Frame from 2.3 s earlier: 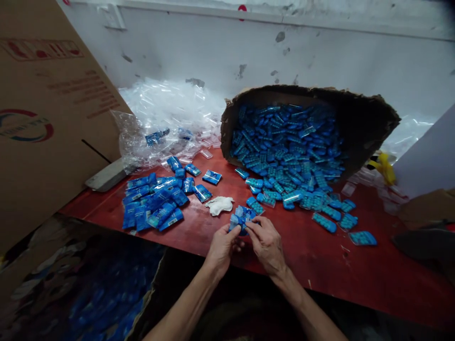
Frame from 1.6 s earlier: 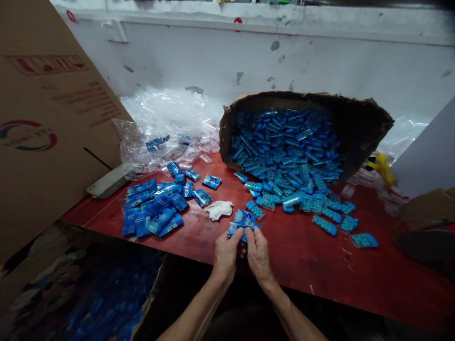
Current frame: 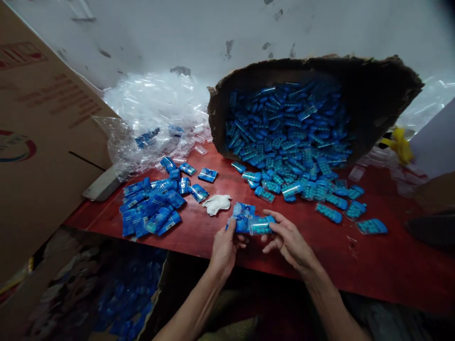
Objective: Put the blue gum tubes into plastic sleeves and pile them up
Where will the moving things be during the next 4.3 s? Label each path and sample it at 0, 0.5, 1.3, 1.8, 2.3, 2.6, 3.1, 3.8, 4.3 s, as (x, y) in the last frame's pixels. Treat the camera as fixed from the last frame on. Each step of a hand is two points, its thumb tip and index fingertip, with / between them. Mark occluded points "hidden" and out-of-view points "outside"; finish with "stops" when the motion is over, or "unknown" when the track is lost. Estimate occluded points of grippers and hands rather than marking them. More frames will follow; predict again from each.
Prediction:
blue plastic sleeve: (241, 225) (242, 230) (243, 236) (245, 229) (158, 185) hidden hidden hidden hidden
blue gum tube: (262, 224) (260, 230) (245, 238) (247, 232) (157, 186) hidden hidden hidden hidden
blue plastic sleeve: hidden hidden hidden hidden (249, 225) (247, 222) (236, 215) (236, 211) (239, 219)
left hand: (234, 219)/(240, 230) (235, 225)/(239, 237) (240, 231)/(248, 231) (245, 230)/(251, 234) (154, 192)/(174, 188) (228, 219)/(230, 218) (239, 217)/(238, 220) (240, 208)/(240, 212) (232, 213)/(234, 223)
right hand: (269, 222)/(265, 212) (266, 230)/(265, 219) (255, 243)/(249, 215) (255, 241)/(248, 218) (255, 216)/(252, 208) (251, 212)/(250, 214) (247, 219)/(244, 211) (242, 204)/(245, 214) (260, 201)/(261, 192)

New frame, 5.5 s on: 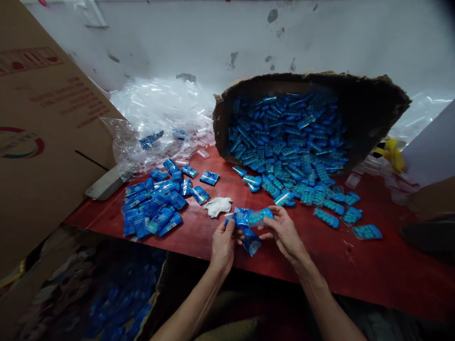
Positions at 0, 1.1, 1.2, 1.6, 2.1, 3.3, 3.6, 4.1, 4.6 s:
blue plastic sleeve: (241, 219) (242, 226) (243, 226) (242, 225) (239, 226) (202, 199) hidden hidden hidden
blue gum tube: (259, 217) (247, 231) (248, 231) (247, 229) (243, 229) (202, 199) hidden hidden hidden
blue plastic sleeve: (251, 243) (251, 243) (251, 243) (251, 243) (251, 243) (251, 243) (247, 237) (237, 231) (241, 230)
left hand: (234, 220)/(237, 224) (243, 230)/(248, 222) (245, 231)/(250, 223) (247, 229)/(254, 226) (246, 231)/(252, 228) (194, 202)/(208, 198) (187, 198)/(194, 196) (248, 231)/(249, 230) (247, 228)/(248, 232)
right hand: (265, 218)/(270, 210) (249, 242)/(250, 222) (249, 244)/(250, 217) (247, 243)/(244, 218) (248, 239)/(241, 220) (256, 231)/(254, 218) (257, 237)/(257, 238) (253, 232)/(250, 225) (250, 227)/(249, 223)

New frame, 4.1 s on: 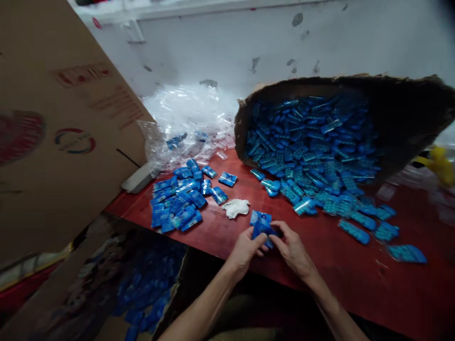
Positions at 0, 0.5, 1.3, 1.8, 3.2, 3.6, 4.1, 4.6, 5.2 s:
blue plastic sleeve: (263, 233) (267, 232) (269, 229) (268, 224) (279, 238) (278, 234) (269, 233) hidden hidden
blue gum tube: (270, 185) (270, 185) (271, 184) (284, 228) (269, 243) (269, 238) (264, 237) hidden hidden
blue plastic sleeve: (261, 219) (261, 219) (261, 219) (261, 219) (261, 219) (261, 219) (261, 219) (260, 218) (260, 232)
left hand: (267, 235)/(267, 234) (266, 231)/(266, 235) (253, 226)/(252, 235) (251, 224)/(254, 234) (264, 239)/(270, 231) (266, 237)/(272, 233) (260, 234)/(265, 233) (230, 216)/(231, 213) (261, 228)/(260, 233)
right hand: (272, 236)/(268, 228) (269, 230)/(267, 227) (269, 186)/(268, 185) (289, 235)/(283, 224) (275, 255)/(273, 223) (275, 248)/(272, 221) (271, 247)/(268, 224) (267, 219)/(265, 219) (264, 226)/(263, 228)

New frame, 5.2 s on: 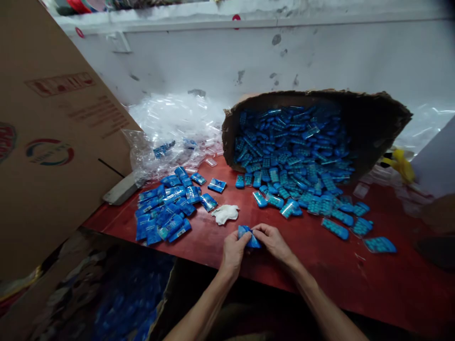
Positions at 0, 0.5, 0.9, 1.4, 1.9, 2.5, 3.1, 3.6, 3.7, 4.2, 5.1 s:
blue plastic sleeve: (249, 237) (251, 235) (252, 230) (247, 233) (246, 232) (252, 234) (250, 236) (252, 244) (253, 245) (253, 244) hidden
blue gum tube: (274, 201) (274, 201) (274, 201) (272, 209) (267, 231) (265, 240) (256, 241) (257, 251) (257, 251) (259, 247) hidden
left hand: (250, 233)/(250, 238) (251, 232)/(251, 235) (251, 228)/(253, 231) (241, 230)/(244, 238) (240, 230)/(244, 239) (244, 229)/(249, 236) (249, 233)/(253, 235) (253, 246)/(259, 244) (254, 248)/(260, 245) (255, 242)/(263, 245) (222, 221)/(219, 209)
right hand: (253, 230)/(252, 232) (255, 227)/(255, 233) (257, 220)/(260, 233) (271, 213)/(271, 208) (267, 237)/(265, 227) (263, 245)/(262, 234) (259, 252)/(259, 224) (260, 269)/(255, 225) (261, 271)/(255, 224) (261, 259)/(256, 226) (229, 215)/(228, 212)

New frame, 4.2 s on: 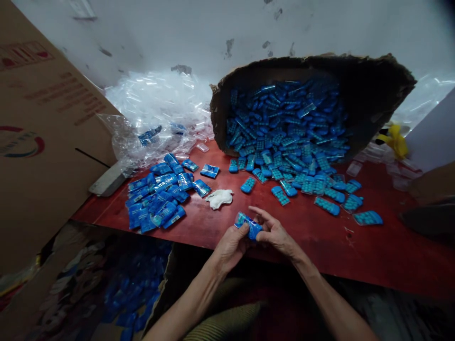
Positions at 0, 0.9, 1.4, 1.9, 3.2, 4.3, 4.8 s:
small stack of blue sleeves: hidden hidden hidden (205, 171) (231, 190) (233, 191) (235, 187)
left hand: (248, 224)/(256, 225) (216, 206)/(211, 194) (222, 210)/(219, 199) (221, 207)/(220, 204) (227, 188)/(233, 191) (232, 190)/(233, 194) (235, 189)/(234, 184)
right hand: (254, 238)/(249, 208) (223, 199)/(222, 196) (213, 180)/(212, 171) (208, 174)/(211, 170) (236, 183)/(231, 181) (237, 185)/(232, 189) (235, 183)/(236, 184)

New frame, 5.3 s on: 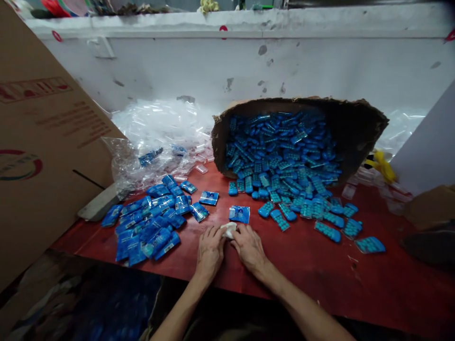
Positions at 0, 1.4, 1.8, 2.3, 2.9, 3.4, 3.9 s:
crumpled white cloth: (228, 230) (221, 239) stops
blue gum tube: (279, 220) (279, 220) (276, 222) (270, 225) (266, 232) (267, 234) (265, 241)
left hand: (223, 238)/(228, 230) (246, 238)/(245, 247) (244, 238)/(244, 244) (239, 238)/(242, 245) (238, 238)/(242, 245) stops
right hand: (235, 235)/(232, 233) (252, 235)/(255, 244) (264, 224)/(264, 222) (274, 220)/(271, 211) (272, 234)/(277, 222) (271, 239)/(281, 228) (269, 248)/(278, 234)

